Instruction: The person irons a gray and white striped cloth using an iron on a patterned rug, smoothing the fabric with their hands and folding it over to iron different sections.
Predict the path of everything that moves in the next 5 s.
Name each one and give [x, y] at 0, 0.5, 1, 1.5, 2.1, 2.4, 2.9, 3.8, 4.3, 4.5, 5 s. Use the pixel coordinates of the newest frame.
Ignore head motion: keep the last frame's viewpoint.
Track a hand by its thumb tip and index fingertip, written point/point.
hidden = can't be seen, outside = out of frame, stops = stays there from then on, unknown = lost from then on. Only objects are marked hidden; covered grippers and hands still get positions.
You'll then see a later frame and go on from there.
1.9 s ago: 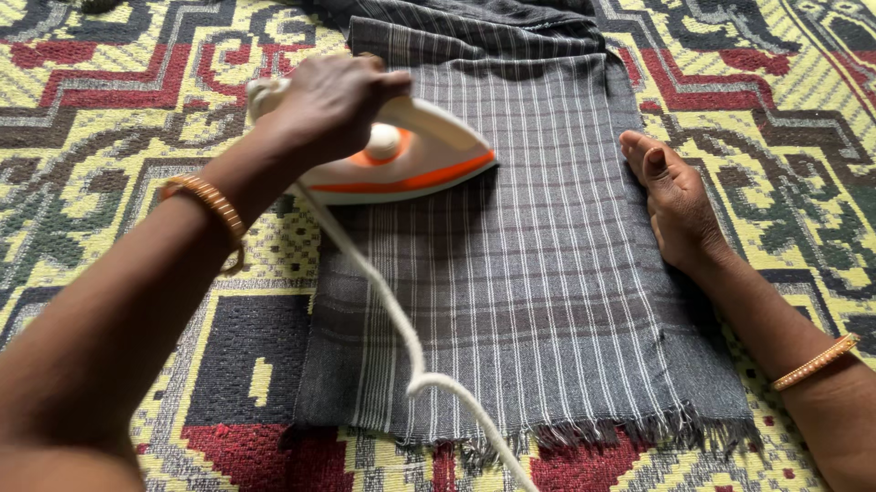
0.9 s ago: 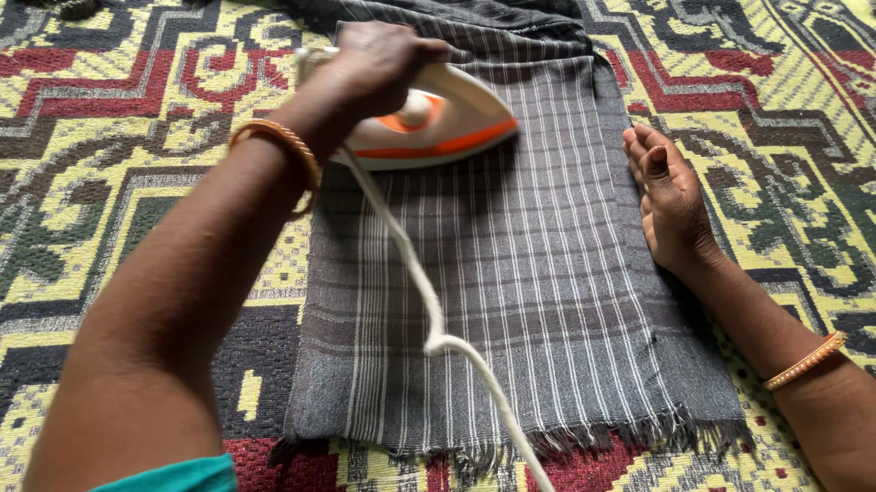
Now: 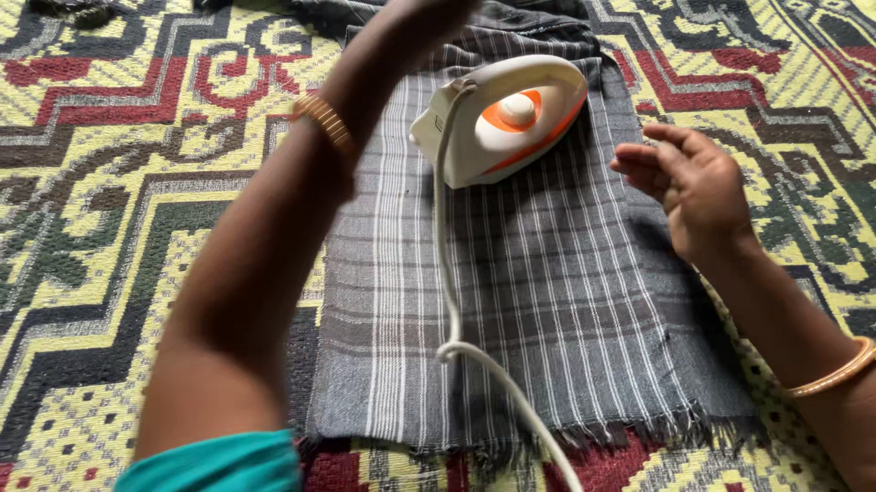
white and orange iron: [504, 119] [484, 108] [571, 117] [701, 158] [787, 187] stops
gray and white striped cloth: [506, 246] [506, 246] [506, 246] [506, 246] [506, 246] [503, 233] [459, 232] [416, 239] [428, 250] [445, 241] [435, 241]
left hand: [436, 26]/outside [386, 148]/[371, 115] [390, 149]/[378, 115] [386, 145]/[372, 115] [373, 150]/[360, 127] [357, 145]/[362, 140] [188, 245]/[183, 233] [122, 302]/[164, 294] [275, 174]/[276, 161] [369, 105]/[361, 100] [400, 101]/[391, 71]
right hand: [667, 138]/[644, 126] [493, 40]/[479, 49] [599, 41]/[583, 52] [733, 102]/[704, 124] [704, 283]/[687, 277] [696, 419]/[716, 423] [737, 324]/[725, 312] [751, 355]/[704, 314] [642, 134]/[636, 128] [544, 94]/[526, 95] [623, 51]/[641, 3]

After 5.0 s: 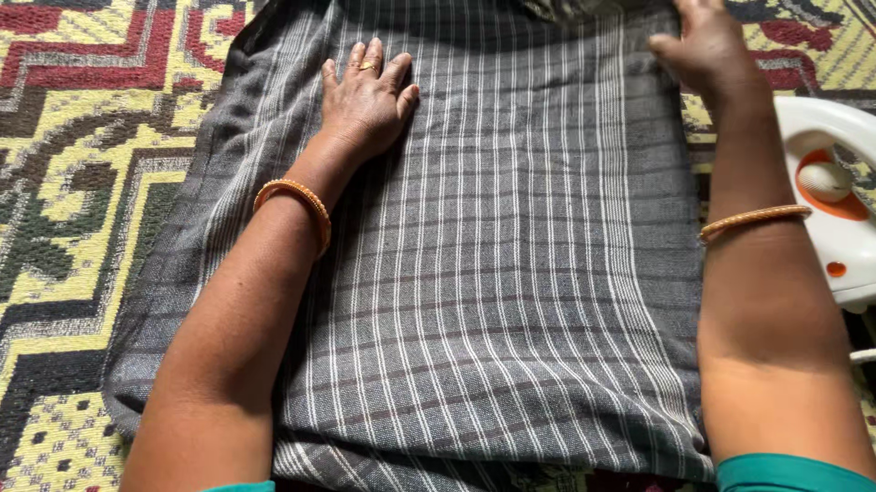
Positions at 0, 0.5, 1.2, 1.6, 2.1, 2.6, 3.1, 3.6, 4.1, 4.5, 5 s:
white and orange iron: [829, 194] [829, 194] [829, 194] [829, 194] [829, 194] [829, 194] [829, 194] [829, 194] [829, 194] [828, 211] [817, 224]
left hand: [414, 87]/[404, 53] [415, 91]/[403, 56] [398, 88]/[375, 52] [475, 152]/[454, 106] [474, 238]/[467, 182] [458, 260]/[432, 196] [458, 258]/[432, 195] [456, 257]/[439, 196] [526, 240]/[512, 182] [681, 262]/[664, 219] [471, 215]/[447, 162]
right hand: [654, 42]/outside [481, 75]/[471, 55] [568, 80]/[611, 47] [507, 142]/[531, 98] [566, 255]/[591, 187] [569, 322]/[592, 233] [552, 292]/[572, 210] [577, 250]/[592, 179] [785, 144]/outside [831, 163]/outside [820, 183]/[834, 126]

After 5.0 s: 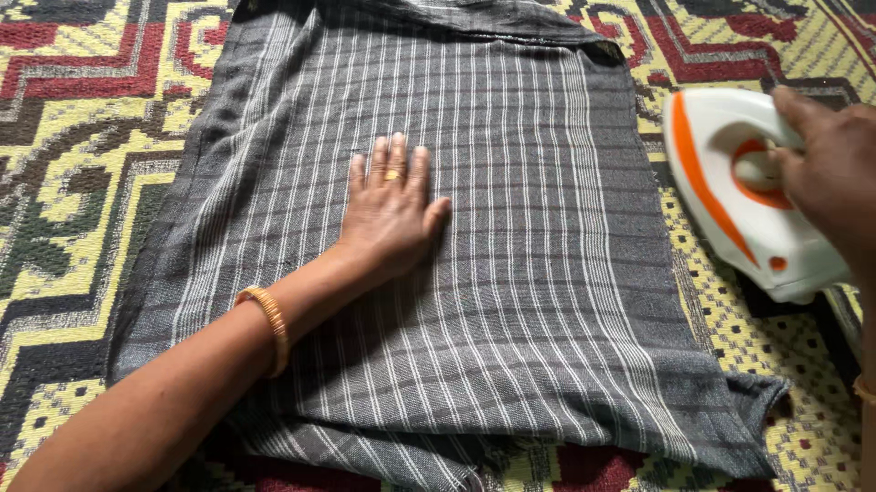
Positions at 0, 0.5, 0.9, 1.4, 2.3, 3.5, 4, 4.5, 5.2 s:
white and orange iron: [772, 189] [694, 200] [674, 147] [669, 161] [637, 120] [658, 198] [619, 88] [613, 97] [639, 267]
left hand: [444, 197]/[420, 146] [434, 191]/[402, 140] stops
right hand: [775, 150]/[786, 95] [697, 170]/[693, 103] [681, 107]/[689, 47] [684, 148]/[704, 59] [637, 92]/[663, 62] [652, 178]/[687, 148] [613, 58]/[636, 36] [607, 64]/[631, 43] [639, 253]/[658, 173]

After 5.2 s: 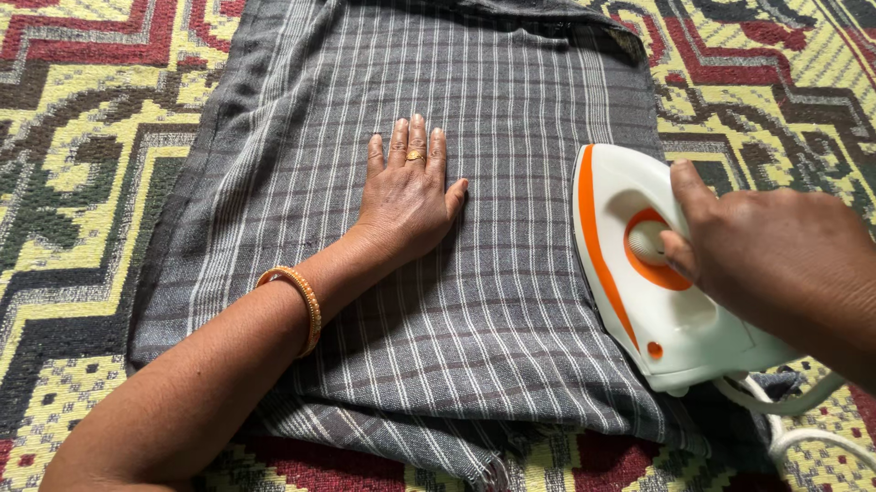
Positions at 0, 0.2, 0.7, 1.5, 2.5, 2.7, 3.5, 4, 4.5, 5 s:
white and orange iron: [673, 264] [663, 240] [623, 100] [622, 158] [694, 238] [659, 179] [676, 108] [661, 100] [706, 189] [729, 282]
right hand: [667, 250]/[690, 173] [663, 223]/[681, 151] [606, 66]/[635, 25] [607, 122]/[656, 91] [693, 219]/[708, 148] [662, 156]/[670, 94] [665, 76]/[693, 46] [649, 64]/[678, 45] [701, 157]/[732, 126] [725, 259]/[749, 197]

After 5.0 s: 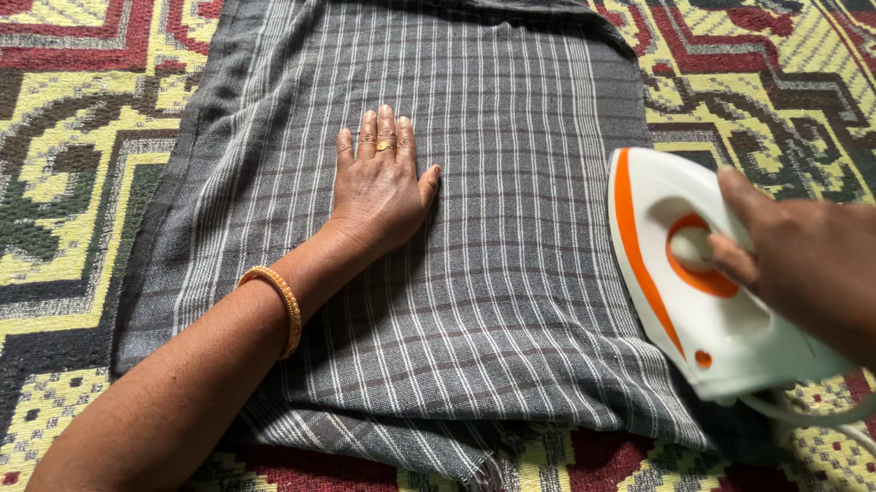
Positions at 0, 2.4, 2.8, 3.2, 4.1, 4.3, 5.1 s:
white and orange iron: [714, 271] hidden [544, 35] [550, 69] [554, 117] [558, 160] [561, 238]
left hand: [432, 167]/[398, 120] [432, 164]/[399, 116] [426, 158]/[397, 116] [414, 138]/[388, 108] [386, 130]/[370, 91] stops

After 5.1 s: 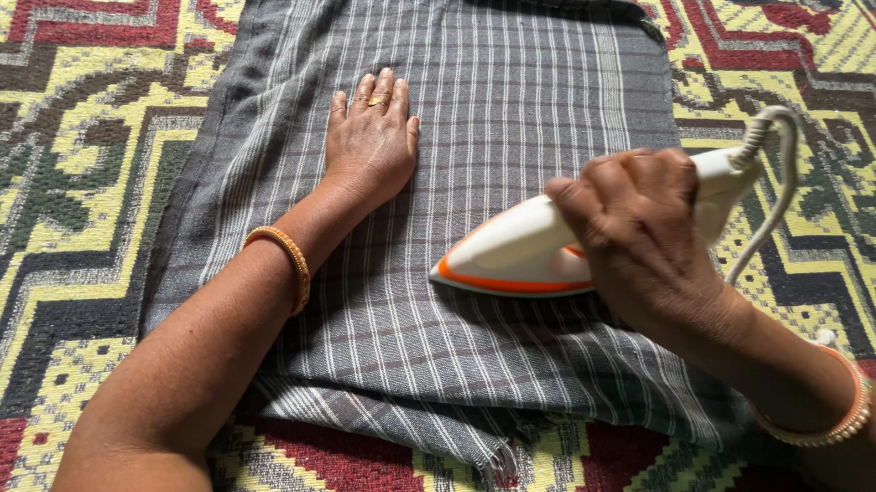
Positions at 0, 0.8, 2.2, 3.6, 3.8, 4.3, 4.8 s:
white and orange iron: [586, 232] [564, 268] [574, 272] [607, 276] [646, 267] [621, 275] [607, 231]
right hand: [566, 246]/[557, 191] [554, 294]/[513, 256] [563, 298]/[510, 246] [592, 297]/[544, 239] [628, 296]/[572, 245] [608, 308]/[555, 251] [602, 239]/[558, 191]

